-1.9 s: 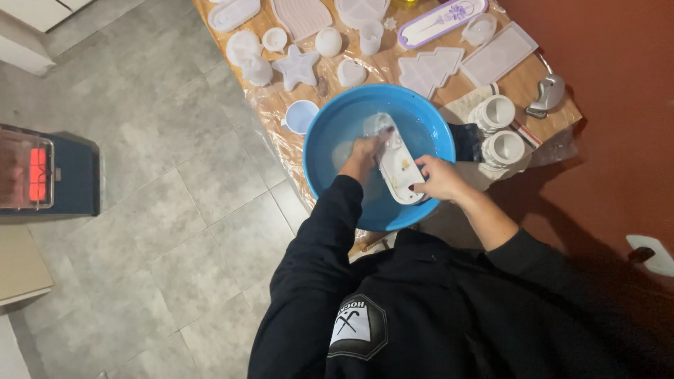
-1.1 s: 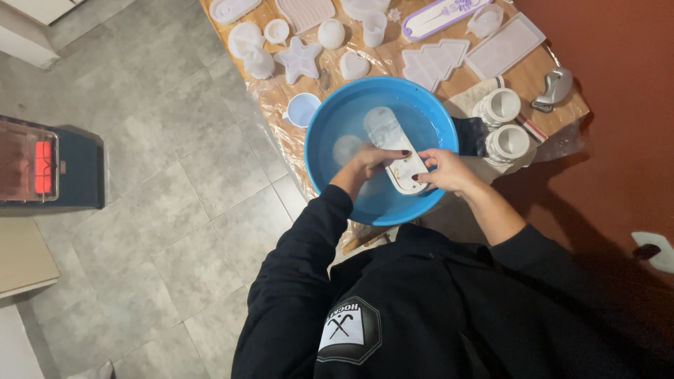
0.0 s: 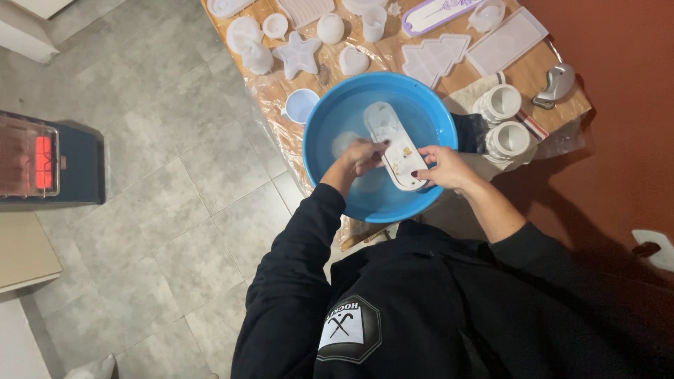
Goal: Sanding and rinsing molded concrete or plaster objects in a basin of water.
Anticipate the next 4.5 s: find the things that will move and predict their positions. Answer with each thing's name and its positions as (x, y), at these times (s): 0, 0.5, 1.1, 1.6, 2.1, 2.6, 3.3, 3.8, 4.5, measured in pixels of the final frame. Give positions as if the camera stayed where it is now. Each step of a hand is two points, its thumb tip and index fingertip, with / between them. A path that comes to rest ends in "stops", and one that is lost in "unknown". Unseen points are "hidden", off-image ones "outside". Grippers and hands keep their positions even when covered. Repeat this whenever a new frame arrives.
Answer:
white oblong cast tray: (395, 146) (377, 134) (373, 91) (363, 85) (367, 112) (364, 115) (363, 120) (370, 117) (369, 96)
yellow and black sandpaper: (471, 134) (471, 134) (471, 134) (471, 134) (472, 109) (478, 108) (479, 87) (463, 166) hidden
left hand: (385, 144)/(389, 144) (377, 147)/(368, 124) (377, 118)/(361, 80) (393, 110)/(347, 64) (395, 132)/(358, 94) (392, 130)/(352, 100) (390, 132)/(349, 108) (395, 130)/(357, 103) (395, 104)/(352, 80)
right hand: (415, 176)/(412, 154) (402, 161)/(397, 139) (400, 123)/(402, 107) (384, 141)/(395, 111) (476, 130)/(471, 120) (471, 121)/(472, 117) (468, 107)/(466, 99) (456, 167)/(457, 169) (499, 138)/(531, 109)

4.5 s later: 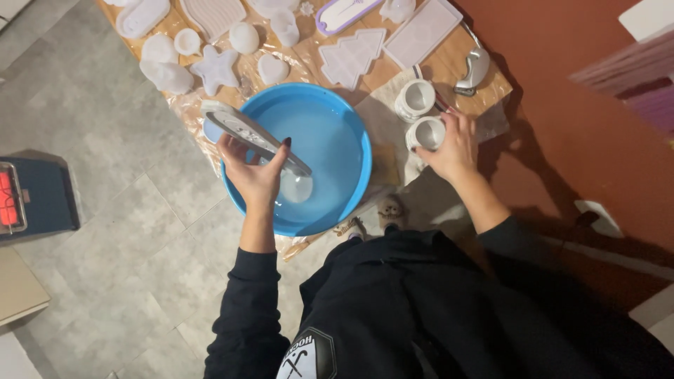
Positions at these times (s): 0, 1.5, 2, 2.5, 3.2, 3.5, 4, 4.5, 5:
white oblong cast tray: (258, 140) (310, 95) (406, 109) (407, 123) (386, 131) (354, 140) stops
yellow and black sandpaper: hidden hidden hidden hidden hidden hidden hidden (404, 172) (394, 153)
round white cast lid: (296, 186) (296, 186) (296, 186) (296, 186) (296, 186) (296, 186) (293, 186) (291, 175) (280, 181)
white textured cast jar: (427, 136) (444, 126) stops
left hand: (288, 143)/(237, 126) (344, 101)/(295, 90) (381, 104)/(349, 77) (403, 174)/(397, 165) (240, 178)/(229, 164) (283, 203)/(283, 178) (293, 194)/(296, 185) (293, 194)/(294, 150) (280, 184)/(288, 154)
right hand: (418, 146)/(441, 115) (381, 163)/(378, 125) (431, 153)/(435, 140) (429, 158)/(427, 148) (416, 165)/(429, 158) (373, 166)/(373, 146) (373, 164)/(364, 151) (396, 160)/(406, 150) (404, 147)/(404, 133)

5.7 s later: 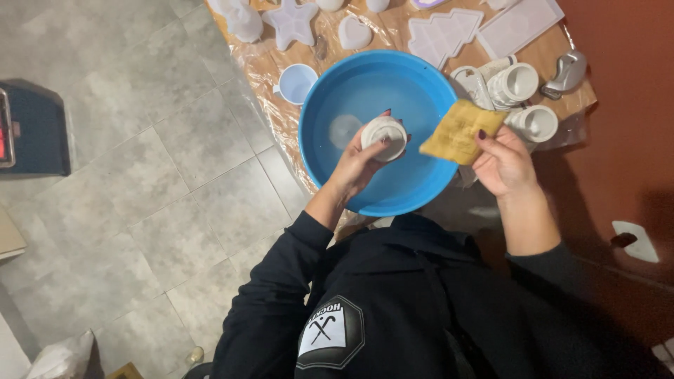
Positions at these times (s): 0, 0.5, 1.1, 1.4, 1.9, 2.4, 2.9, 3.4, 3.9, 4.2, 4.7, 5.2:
yellow and black sandpaper: (462, 133) (402, 136) (395, 146) (406, 149) (400, 154) (395, 152) (391, 144) (386, 132) (390, 129) (438, 103) (387, 139) (387, 140)
round white cast lid: (383, 139) (377, 136) (381, 132) (383, 139) (384, 138) (382, 136) (379, 133) stops
left hand: (383, 144)/(388, 113) (362, 126)/(384, 109) (360, 118)/(392, 112) (363, 121)/(393, 113) (365, 122)/(398, 116) (364, 121)/(397, 115) (359, 121)/(389, 113) (356, 121)/(386, 109) (357, 120)/(389, 107) (387, 143)/(377, 112) stops
right hand: (482, 133)/(474, 115) (390, 178)/(394, 130) (398, 155)/(378, 141) (410, 160)/(384, 146) (403, 161)/(380, 150) (402, 161)/(379, 151) (401, 155)/(375, 145) (402, 147)/(376, 135) (403, 148)/(378, 135) (436, 113)/(428, 99) (400, 137)/(383, 115) (399, 141)/(385, 120)

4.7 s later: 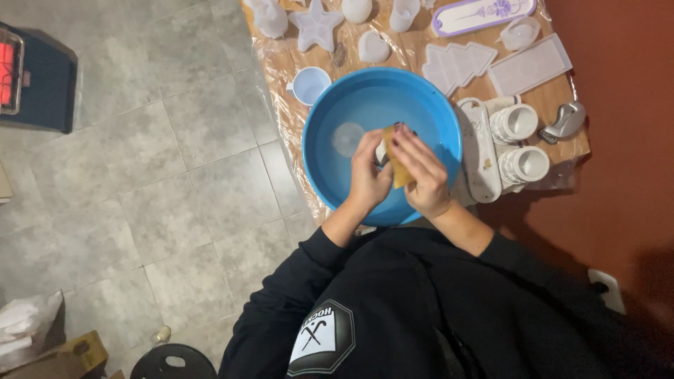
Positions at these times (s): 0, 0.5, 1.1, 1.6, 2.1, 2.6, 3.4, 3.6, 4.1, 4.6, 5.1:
yellow and black sandpaper: (397, 158) (396, 159) (409, 146) (412, 145) (416, 152) (415, 150) (399, 169) (388, 153) (397, 166) (398, 167) (406, 164)
left hand: (395, 158)/(394, 131) (392, 161)/(395, 131) (397, 159)/(395, 130) (399, 155)/(397, 129) (399, 158)/(398, 130) (398, 149)/(390, 125) (348, 132)/(386, 126) (340, 133)/(391, 129) (344, 127)/(396, 128) (369, 141)/(394, 136) (365, 138)/(390, 132)
right hand: (409, 158)/(397, 136) (407, 161)/(397, 140) (411, 158)/(395, 140) (418, 160)/(402, 136) (414, 158)/(405, 138) (412, 157)/(405, 140) (408, 176)/(387, 158) (395, 171)/(372, 148) (415, 181)/(394, 152) (411, 180)/(391, 151) (418, 177)/(393, 150)

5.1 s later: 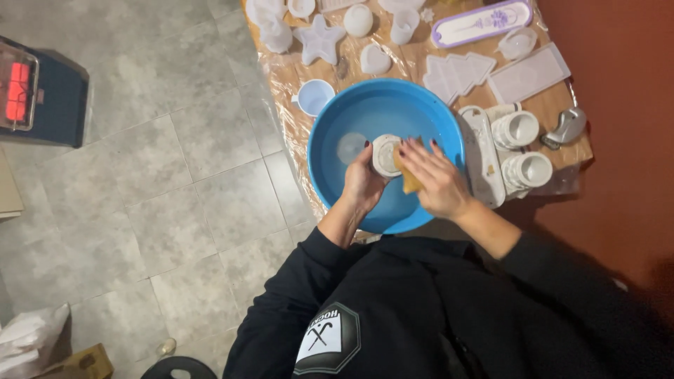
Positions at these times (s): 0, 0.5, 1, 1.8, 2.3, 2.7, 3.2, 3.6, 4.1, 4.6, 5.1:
yellow and black sandpaper: (409, 166) (454, 153) (458, 159) (456, 162) (457, 160) (468, 155) (567, 132) (603, 159) (611, 150) (597, 122) (579, 121)
round white cast lid: (388, 155) (402, 147) (403, 146) (393, 143) (390, 140) (391, 135) (399, 145) (377, 155) (372, 149) (361, 152) (356, 150)
left hand: (369, 141)/(393, 136) (402, 151)/(405, 141) (397, 156)/(410, 143) (394, 133)/(394, 122) (399, 144)/(398, 131) (395, 151)/(396, 123) (393, 152)/(417, 140) (376, 164)/(389, 158) (371, 153)/(366, 131) (338, 147)/(361, 135) (335, 146)/(350, 136)
right hand: (420, 179)/(395, 152) (458, 150)/(450, 127) (465, 162)/(457, 144) (465, 161)/(458, 142) (467, 159)/(461, 140) (479, 154)/(473, 136) (585, 132)/(583, 102) (626, 157)/(615, 140) (634, 151)/(614, 144) (620, 118)/(598, 113) (596, 116)/(572, 126)

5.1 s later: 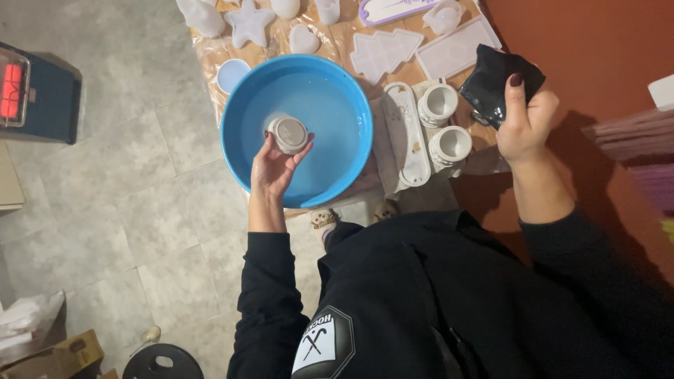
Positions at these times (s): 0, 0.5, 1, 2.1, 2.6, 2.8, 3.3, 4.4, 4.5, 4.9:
yellow and black sandpaper: (500, 85) (498, 86) (493, 87) (472, 97) (495, 141) (502, 146) (459, 123) (366, 154) (364, 141) (423, 100)
round white cast lid: (289, 135) (293, 127) (353, 140) (397, 160) hidden hidden hidden hidden hidden hidden
round white cast lid: (277, 125) (277, 125) (277, 125) (277, 125) (323, 129) (334, 126) (341, 130) (344, 143) (347, 146) (329, 135)
left hand: (267, 132)/(287, 121) (314, 143)/(273, 104) (366, 156)/(352, 112) (335, 128)/(339, 118) (330, 143)/(336, 130) (334, 144)/(355, 121) (340, 138)/(363, 112) (345, 129)/(372, 126) (346, 126)/(371, 124) (323, 125)/(348, 106)
right hand: (515, 78)/(496, 92) (513, 78)/(496, 75) (507, 80)/(492, 79) (483, 87)/(467, 83) (510, 133)/(503, 122) (519, 141)/(514, 128) (471, 119)/(466, 119) (377, 153)/(361, 146) (373, 153)/(358, 147) (435, 94)/(431, 82)

